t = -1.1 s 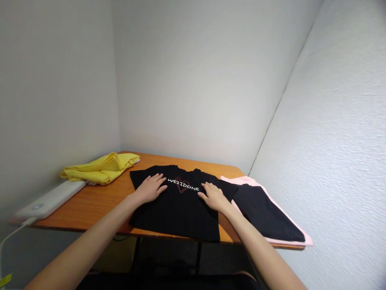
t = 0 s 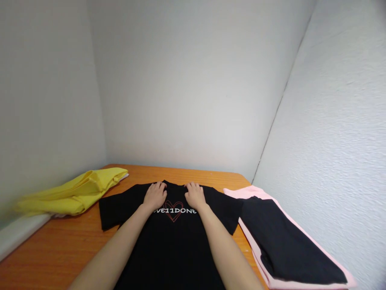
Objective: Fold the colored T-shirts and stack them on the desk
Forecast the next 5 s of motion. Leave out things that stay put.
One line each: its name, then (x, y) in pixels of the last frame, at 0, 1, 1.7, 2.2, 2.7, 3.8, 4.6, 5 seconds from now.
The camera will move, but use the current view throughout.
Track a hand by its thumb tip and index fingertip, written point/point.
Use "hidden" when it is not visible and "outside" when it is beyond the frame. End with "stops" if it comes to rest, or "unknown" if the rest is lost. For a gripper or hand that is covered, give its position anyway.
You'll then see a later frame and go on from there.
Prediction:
black T-shirt with heart logo: (173, 235) (172, 238) (170, 239) (166, 234) (167, 240) (115, 257) (142, 248) (145, 247)
left hand: (166, 190)/(166, 188) (173, 195)/(176, 188) (172, 194)/(175, 186) outside/(235, 279) (223, 287)/(228, 286) outside (99, 205)/(94, 207) (111, 198)/(107, 200)
right hand: (188, 192)/(185, 188) (174, 195)/(175, 186) (178, 191)/(181, 181) (219, 191)/(220, 194) (218, 188)/(219, 190) unknown

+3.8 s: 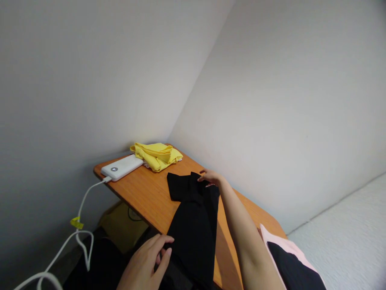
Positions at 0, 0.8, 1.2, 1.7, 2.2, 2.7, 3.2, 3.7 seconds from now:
black T-shirt with heart logo: (194, 222) (192, 225) (191, 225) (195, 234) (200, 229) (217, 237) (209, 240) (217, 227)
left hand: (171, 249)/(174, 242) (176, 174)/(170, 173) (179, 173)/(174, 172) (208, 189)/(204, 190) (210, 201)/(206, 196) (208, 195)/(209, 190) (167, 259)/(204, 236) (198, 229)/(198, 228)

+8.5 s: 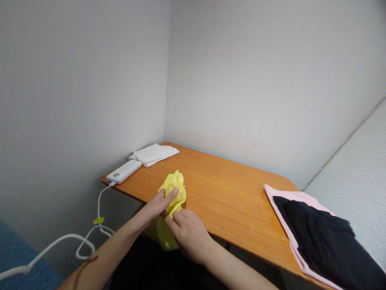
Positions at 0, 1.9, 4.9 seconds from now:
yellow T-shirt: (173, 201) (213, 201) (193, 209)
right hand: (172, 230)/(164, 220) (240, 194)/(242, 184) (198, 157)/(197, 154)

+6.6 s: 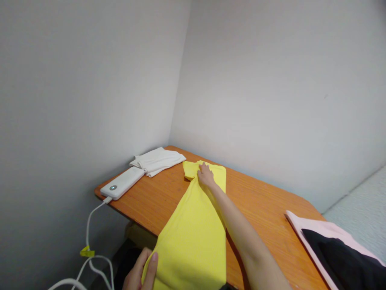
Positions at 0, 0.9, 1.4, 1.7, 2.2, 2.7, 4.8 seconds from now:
yellow T-shirt: (196, 230) (199, 218) (197, 209) (200, 209) (201, 211) (200, 226) (255, 265)
right hand: (199, 170)/(199, 166) (197, 178)/(201, 168) (192, 177)/(203, 167) (208, 169)/(207, 166) (209, 172)/(206, 165) (204, 173)/(204, 166) (283, 258)/(276, 242)

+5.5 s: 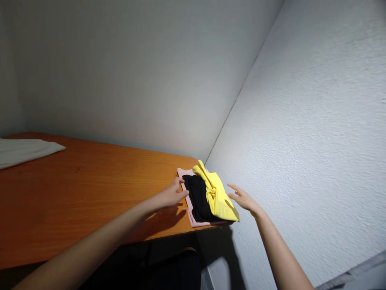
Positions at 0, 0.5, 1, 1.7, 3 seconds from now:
white T-shirt: (27, 151) (27, 151) outside (65, 240) hidden
left hand: (190, 190)/(186, 183) (80, 172)/(79, 165) (1, 161)/outside (32, 135)/(37, 137) (143, 262)/(139, 255)

